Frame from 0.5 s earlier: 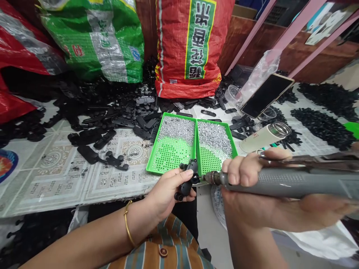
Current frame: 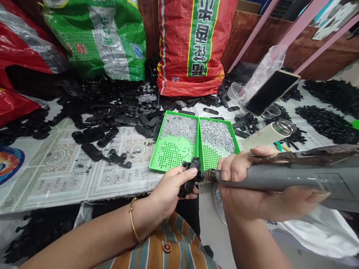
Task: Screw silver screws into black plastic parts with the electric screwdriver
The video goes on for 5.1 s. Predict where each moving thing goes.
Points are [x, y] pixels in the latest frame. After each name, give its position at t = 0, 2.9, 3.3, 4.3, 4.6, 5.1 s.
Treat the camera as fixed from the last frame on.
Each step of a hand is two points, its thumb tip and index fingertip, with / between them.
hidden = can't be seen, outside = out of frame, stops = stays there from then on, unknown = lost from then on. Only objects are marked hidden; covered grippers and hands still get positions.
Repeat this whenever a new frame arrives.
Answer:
grey electric screwdriver: [300, 178] [209, 114] stops
black plastic frame with knobbed arms: hidden hidden [111, 162] [80, 191] [106, 182] [89, 174]
left hand: [196, 169]/[189, 178] [119, 126]/[121, 129] [92, 161]/[102, 150] [79, 175]/[85, 177] [108, 165]/[111, 168] [87, 159]/[91, 159]
right hand: [335, 191]/[261, 155] [159, 161]/[152, 142] [119, 171]/[118, 157] [128, 135]/[131, 135] [143, 122]/[144, 118] [146, 128]/[147, 129]

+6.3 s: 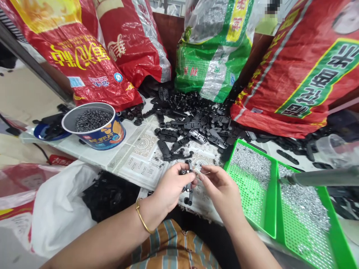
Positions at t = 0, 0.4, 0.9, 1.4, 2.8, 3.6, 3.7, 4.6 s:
black plastic frame with knobbed arms: [188, 184] [189, 187] [189, 184] [188, 186] [186, 178] [180, 170] stops
left hand: [197, 176]/[193, 171] [195, 178]/[194, 175] [193, 177]/[194, 172] [192, 177]/[194, 174] [188, 171]/[190, 170] [185, 169]/[187, 167] [188, 169]/[189, 167] [191, 176]/[189, 173]
right hand: [201, 177]/[202, 171] [202, 173]/[202, 178] [196, 171]/[199, 178] [192, 172]/[197, 178] [188, 182]/[189, 188] [206, 158]/[207, 158] [201, 166]/[200, 166] [194, 176]/[195, 180]

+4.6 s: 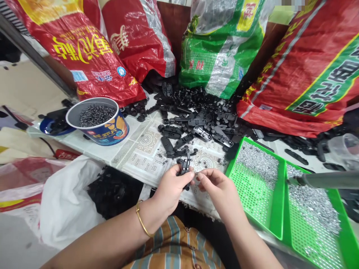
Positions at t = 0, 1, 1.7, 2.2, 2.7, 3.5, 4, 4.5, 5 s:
black plastic frame with knobbed arms: [186, 166] [187, 169] [202, 183] [209, 183] [216, 182] [213, 183] [204, 190] [203, 184] [203, 183]
black plastic hollow shell: hidden hidden hidden hidden [166, 86] [191, 173] [186, 166] [190, 176] [191, 176]
left hand: [196, 174]/[193, 171] [195, 176]/[194, 170] [202, 189]/[208, 182] [179, 116]/[182, 116] [174, 103]/[175, 102] [197, 174]/[200, 170] [197, 172]/[194, 168] [194, 172]/[198, 166] [198, 173]/[200, 169]
right hand: [199, 174]/[199, 178] [195, 174]/[197, 178] [205, 165]/[195, 162] unknown

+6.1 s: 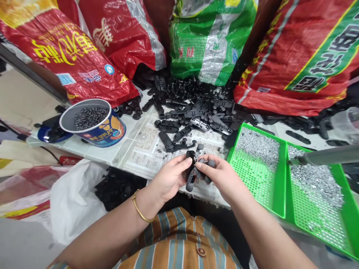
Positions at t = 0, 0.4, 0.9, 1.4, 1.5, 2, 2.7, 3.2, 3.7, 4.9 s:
black plastic frame with knobbed arms: [199, 170] [202, 165] [200, 166] [200, 166] [198, 165] [198, 159] [199, 159] [198, 162] [198, 166] [199, 171]
black plastic hollow shell: [190, 164] [191, 163] [191, 162] [193, 160] [191, 158] [186, 153] [186, 155] [188, 156] [191, 165] [193, 168]
left hand: [193, 160]/[196, 157] [194, 158]/[197, 157] [195, 157]/[198, 156] [202, 170]/[201, 157] [200, 169]/[199, 155] [196, 161]/[193, 147] [196, 163]/[193, 148] [196, 163]/[186, 143] [197, 165]/[195, 148] [198, 172]/[194, 151]
right hand: [195, 162]/[197, 163] [198, 160]/[200, 161] [196, 161]/[198, 162] [199, 163]/[200, 158] [201, 162]/[204, 153] [194, 169]/[198, 170] [195, 173]/[196, 169] [207, 159]/[206, 157] [198, 161]/[201, 163] [195, 161]/[194, 158]

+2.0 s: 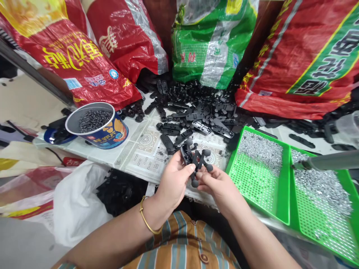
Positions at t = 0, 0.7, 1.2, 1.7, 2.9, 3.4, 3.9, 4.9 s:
black plastic frame with knobbed arms: [199, 162] [200, 162] [199, 165] [199, 169] [200, 174] [195, 170] [185, 169] [201, 163]
black plastic hollow shell: [187, 155] [187, 158] [189, 159] [192, 168] [194, 171] [190, 167] [181, 165] [195, 154]
left hand: [197, 164]/[194, 150] [197, 166]/[194, 151] [196, 166]/[187, 146] [198, 168]/[196, 151] [199, 175]/[195, 154] [195, 174]/[192, 153] [188, 168]/[184, 152] [203, 162]/[195, 144]
right hand: [195, 172]/[199, 174] [196, 176]/[197, 172] [208, 162]/[207, 160] [199, 164]/[202, 166] [196, 164]/[195, 161] [195, 164]/[199, 161] [210, 147]/[205, 143] [212, 145]/[214, 147]

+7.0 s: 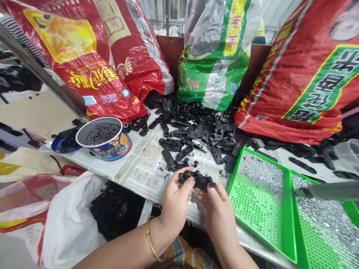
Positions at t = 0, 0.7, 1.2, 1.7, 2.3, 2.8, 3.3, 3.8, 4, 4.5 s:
black plastic frame with knobbed arms: [199, 177] [202, 182] [206, 185] [206, 189] [211, 198] [226, 201] [239, 213] [247, 218] [249, 218] [250, 220]
flat black plastic cover plate: [196, 182] [202, 190] [205, 193] [205, 197] [213, 206] [225, 213] [240, 220] [249, 224] [250, 224] [252, 225]
left hand: [192, 175]/[189, 169] [186, 173]/[193, 173] [198, 196]/[196, 197] [198, 198]/[196, 198] [206, 207]/[206, 192] [228, 214]/[222, 216] [247, 214]/[241, 215] [256, 219]/[247, 217] [258, 220]/[248, 217] [259, 220]/[250, 218]
right hand: [209, 185]/[205, 183] [214, 196]/[215, 191] [218, 198]/[218, 194] [215, 204]/[219, 196] [222, 212]/[226, 208] [306, 219]/[331, 205] outside outside outside outside

